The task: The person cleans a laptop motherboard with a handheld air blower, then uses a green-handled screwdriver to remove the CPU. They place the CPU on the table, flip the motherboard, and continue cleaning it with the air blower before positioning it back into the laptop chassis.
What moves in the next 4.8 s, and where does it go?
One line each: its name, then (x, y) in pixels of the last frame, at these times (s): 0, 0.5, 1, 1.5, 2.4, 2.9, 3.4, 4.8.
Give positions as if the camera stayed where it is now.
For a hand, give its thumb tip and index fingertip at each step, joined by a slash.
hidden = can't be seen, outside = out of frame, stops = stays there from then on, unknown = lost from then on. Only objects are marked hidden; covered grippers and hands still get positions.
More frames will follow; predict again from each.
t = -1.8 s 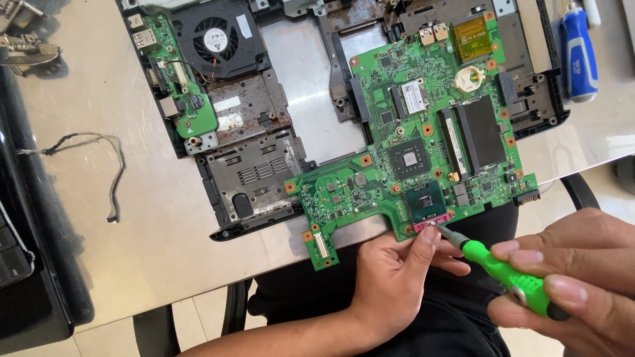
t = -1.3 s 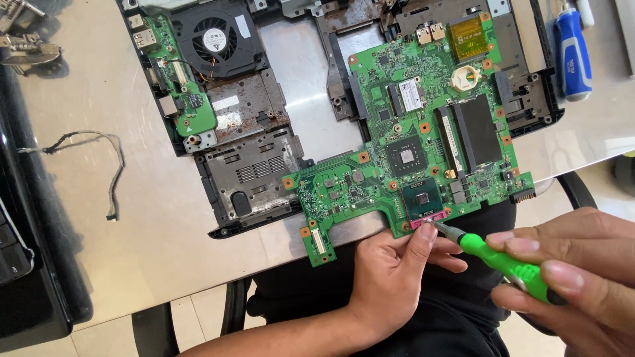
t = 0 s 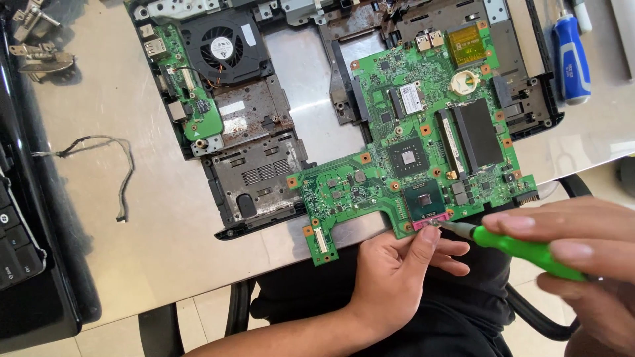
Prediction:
green-handled screwdriver: (506, 245) (518, 240) (483, 280) (478, 286) (483, 287) (484, 286) (492, 287) (561, 73)
square CPU chip: (425, 199) (425, 199) (425, 199) (425, 199) (425, 199) (425, 199) (428, 199) (350, 219)
left hand: (434, 229)/(460, 250) (434, 229)/(461, 251) (432, 231)/(451, 253) (432, 231)/(459, 252) (457, 274)/(476, 233) (431, 231)/(467, 185) (443, 225)/(479, 181) (331, 287)/(331, 220)
right hand: (555, 281)/(561, 251) (562, 287)/(601, 239) (482, 342)/(502, 291) (471, 339)/(491, 304) (484, 335)/(491, 305) (485, 334)/(490, 306) (498, 343)/(497, 308) (566, 85)/(581, 80)

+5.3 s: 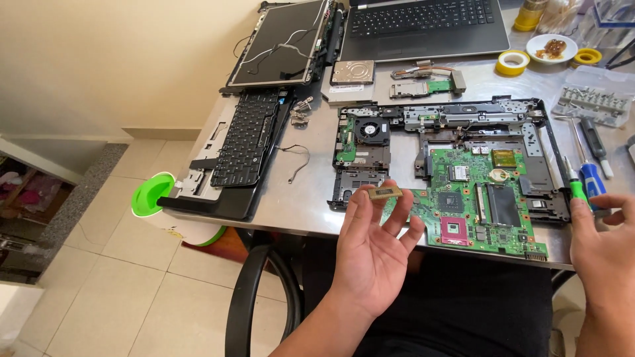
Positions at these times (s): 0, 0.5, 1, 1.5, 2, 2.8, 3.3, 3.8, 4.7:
square CPU chip: (385, 192) (418, 233) (476, 286) (478, 292) (477, 288) (462, 246) (437, 240) (390, 237) (306, 127)
left hand: (364, 195)/(372, 190) (418, 260)/(378, 197) (480, 323)/(427, 223) (489, 324)/(430, 221) (468, 313)/(422, 212) (449, 256)/(410, 210) (423, 250)/(392, 200) (372, 249)/(343, 195) (307, 186)/(283, 163)
right hand: (580, 198)/(595, 202) (589, 221)/(607, 208) (510, 340)/(527, 260) (507, 325)/(518, 265) (503, 319)/(506, 265) (483, 263)/(477, 242) (455, 249)/(453, 227) (399, 253)/(389, 224) (307, 136)/(310, 121)

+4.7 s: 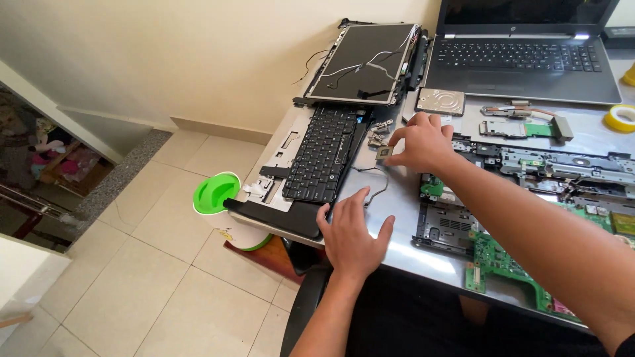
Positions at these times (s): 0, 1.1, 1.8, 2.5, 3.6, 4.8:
green laptop motherboard: (531, 270) (531, 270) (557, 262) (566, 267) (558, 345) (546, 350)
left hand: (392, 219)/(368, 189) (382, 217)/(376, 206) (465, 289)/(453, 265) (469, 305)/(473, 285) (418, 297)/(487, 304) outside
right hand: (386, 162)/(390, 147) (487, 194)/(485, 161) outside outside outside outside

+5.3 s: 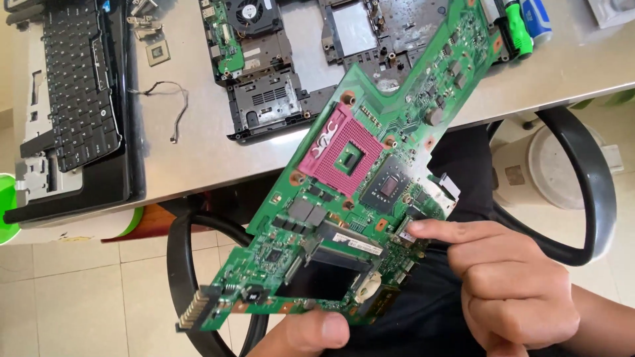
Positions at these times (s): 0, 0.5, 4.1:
green laptop motherboard: (385, 186) (360, 159) outside
white cleaning brush tool: (613, 10) (613, 10) outside
left hand: (324, 315)/(337, 295) (317, 281)/(309, 262) (313, 86)/(299, 70)
right hand: (522, 356)/(487, 317) outside/(535, 256) outside

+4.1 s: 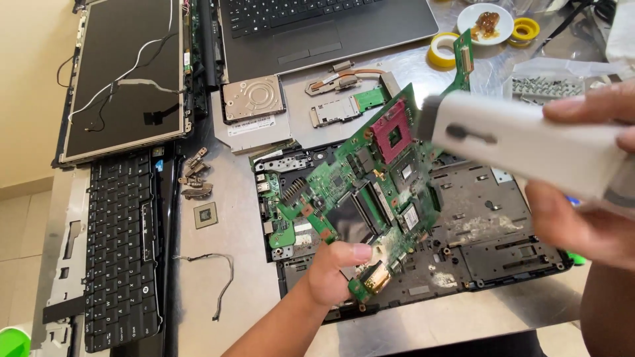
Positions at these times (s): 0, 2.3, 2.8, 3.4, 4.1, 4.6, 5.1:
green laptop motherboard: (400, 175) (383, 169) (369, 163) (383, 167) (384, 168) (370, 160) (360, 148)
white cleaning brush tool: (531, 144) hidden (452, 171) (468, 187) (465, 193) (509, 148) (466, 166)
left hand: (369, 266)/(356, 250) (329, 219)/(345, 231) (332, 212)/(350, 223) (329, 212)/(344, 226) (329, 214)/(343, 227) (316, 208)/(335, 210) (322, 224)/(318, 216)

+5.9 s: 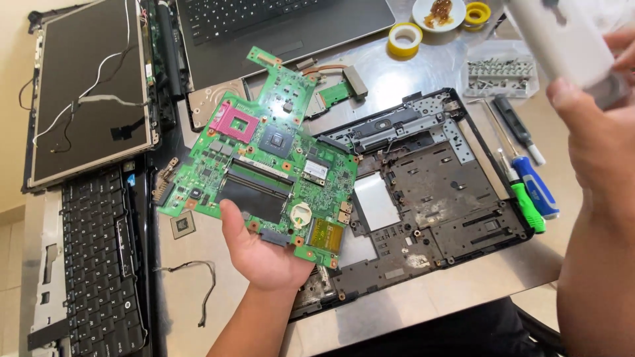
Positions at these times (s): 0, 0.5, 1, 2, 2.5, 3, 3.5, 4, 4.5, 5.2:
green laptop motherboard: (276, 142) (236, 158) (334, 254) (423, 214) (419, 215) (434, 214) stops
white cleaning brush tool: (561, 42) (579, 149) (567, 146) stops
blue-handled screwdriver: (535, 185) (535, 185) (535, 185) (535, 185) (535, 185) (535, 185) (625, 149) (580, 150) (565, 188) (573, 181)
left hand: (227, 204)/(254, 157) (218, 250)/(232, 217) (403, 327)/(357, 319) (422, 327)/(374, 275) (433, 325)/(366, 273) (408, 288)/(368, 229) (452, 225)/(464, 184) (447, 215)/(453, 181) (450, 220)/(450, 181) (452, 221)/(452, 182)
right hand: (557, 90)/(600, 63) (594, 181)/(626, 184) (493, 259)/(487, 212) (493, 226)/(490, 165) (487, 231)/(485, 184) (551, 219)/(545, 190) (631, 160)/outside (618, 163)/(596, 120) (527, 207)/(547, 177) (535, 196)/(549, 171)

